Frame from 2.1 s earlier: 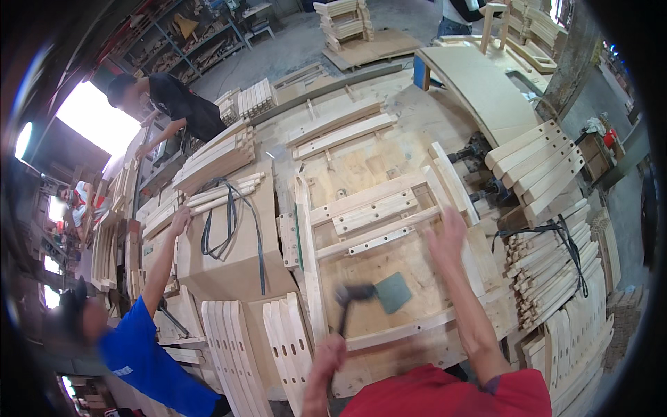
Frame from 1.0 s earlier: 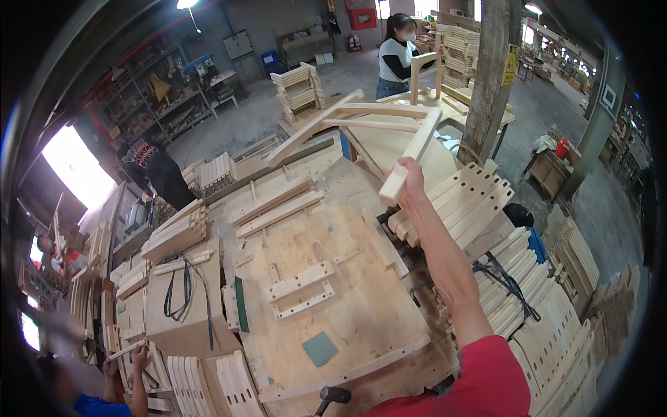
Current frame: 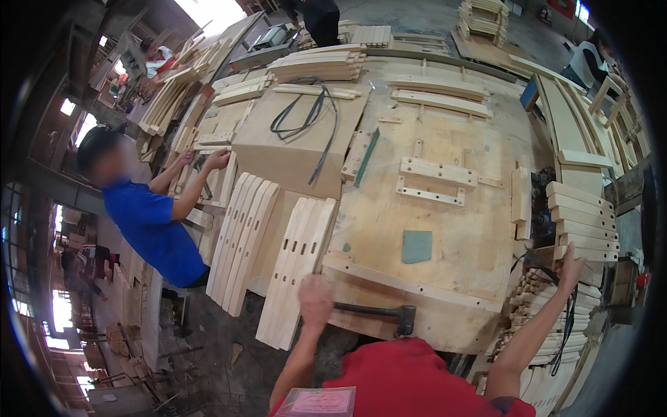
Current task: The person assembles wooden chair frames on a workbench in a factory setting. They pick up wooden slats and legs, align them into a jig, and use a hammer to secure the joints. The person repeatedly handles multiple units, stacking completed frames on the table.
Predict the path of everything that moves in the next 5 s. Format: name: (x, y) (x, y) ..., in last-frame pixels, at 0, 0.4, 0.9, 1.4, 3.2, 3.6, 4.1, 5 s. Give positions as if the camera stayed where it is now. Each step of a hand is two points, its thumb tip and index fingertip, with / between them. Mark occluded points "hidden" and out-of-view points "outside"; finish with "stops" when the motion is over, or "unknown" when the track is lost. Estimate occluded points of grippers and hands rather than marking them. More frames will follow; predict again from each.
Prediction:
long slotted wooden leg: (282, 271) (277, 270) (357, 197) (360, 170) (365, 173) (371, 171) (360, 182) (361, 181)
short wooden leg: (586, 254) (592, 261) (530, 218) (490, 229) (500, 211) stops
left hand: (332, 289)/(318, 282) (277, 294)/(274, 296) (351, 232)/(345, 217) (358, 203)/(345, 193) (424, 192)/(425, 188) (367, 200)/(356, 183) (351, 229)/(339, 203) (352, 228)/(340, 204)
right hand: (569, 240)/(573, 252) (593, 269)/(589, 271) (519, 253)/(509, 248) (475, 254)/(489, 257) (482, 192)/(493, 190) (450, 192)/(459, 183) (398, 191)/(402, 175) (386, 191)/(387, 184)

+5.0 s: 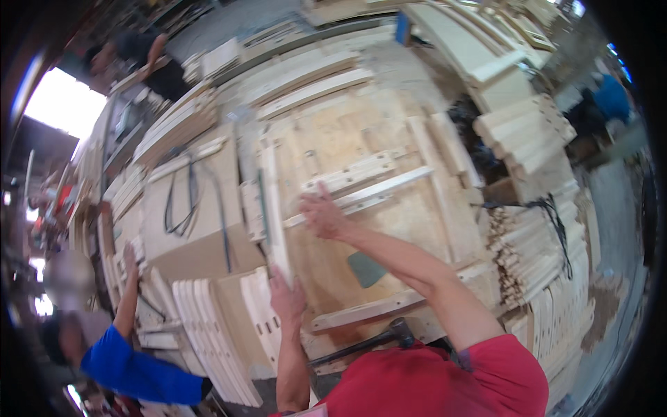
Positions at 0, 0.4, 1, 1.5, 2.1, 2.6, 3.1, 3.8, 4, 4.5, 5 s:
long slotted wooden leg: (277, 229) (273, 219) (275, 217) (273, 220) (272, 215) (269, 218) (271, 210) (266, 218) (264, 219) (261, 209) (261, 209)
wide wooden slat: (314, 93) (314, 93) (314, 93) (314, 93) (314, 93) (314, 93) (315, 95) (340, 155) (338, 157) (342, 155) (344, 161)
left hand: (298, 280)/(272, 266) (312, 251)/(300, 235) (290, 251)/(265, 238) (293, 259)/(267, 250) (294, 259)/(271, 251) (292, 266)/(268, 259) (296, 267)/(272, 258) (294, 260)/(271, 252) (294, 259)/(268, 251) (356, 148)/(342, 133) (363, 151)/(355, 151)
right hand: (306, 224)/(303, 216) (416, 210)/(433, 190) (325, 223)/(319, 209) (304, 230)/(301, 221) (304, 233)/(299, 222) (286, 189)/(275, 173) (324, 102)/(316, 94) (346, 166)/(336, 152) (341, 168)/(333, 156) (449, 213)/(466, 192) (451, 221)/(464, 204)

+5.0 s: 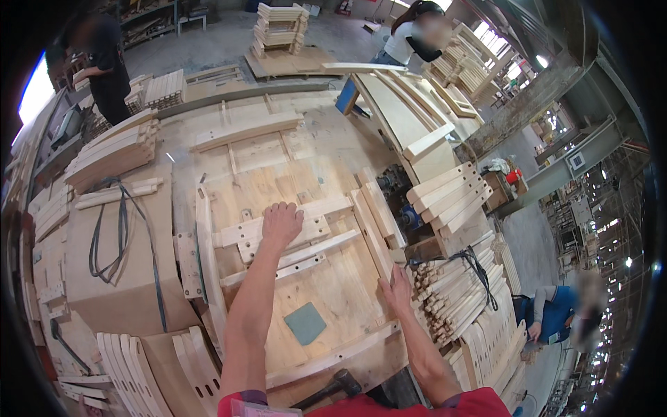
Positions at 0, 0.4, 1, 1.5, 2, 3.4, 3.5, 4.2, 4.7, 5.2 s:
black rubber mallet: (325, 392) (325, 392) (325, 392) (325, 392) (325, 392) (325, 392) (325, 392) (325, 392) (325, 392) (315, 401)
short wooden leg: (376, 242) (375, 242) (370, 242) (371, 242) (366, 243) (355, 245) (358, 250) (350, 246) (366, 240) (364, 242)
left hand: (302, 212)/(293, 210) (301, 213)/(293, 212) (351, 238)/(343, 227) (351, 245)/(344, 237) (351, 246)/(341, 235) (282, 207)/(267, 203) (286, 208)/(269, 205) (276, 203)/(258, 207) (330, 335)/(322, 328) (329, 400)/(325, 389)
right hand: (382, 279)/(394, 263) (382, 279)/(395, 263) (379, 281)/(392, 265) (378, 280)/(392, 264) (375, 283)/(389, 267) (357, 278)/(370, 267) (359, 281)/(372, 272) (351, 278)/(365, 268) (341, 253)/(354, 231) (254, 259)/(249, 217)

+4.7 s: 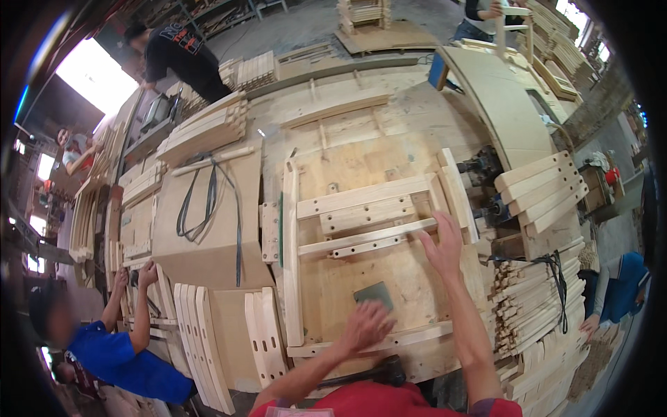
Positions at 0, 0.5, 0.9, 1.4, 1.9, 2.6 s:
black rubber mallet: (363, 376) (359, 379) (361, 374) (268, 320) (242, 352) (298, 364)
left hand: (392, 318)/(386, 308) (372, 382)/(373, 370) (364, 382)/(365, 370) (262, 325)/(276, 327) (227, 341)/(241, 351) (296, 371)/(293, 376)
right hand: (418, 234)/(434, 213) (334, 231)/(333, 191) (334, 234)/(332, 189) (328, 221)/(332, 187) (332, 221)/(336, 187) (331, 219)/(340, 185)

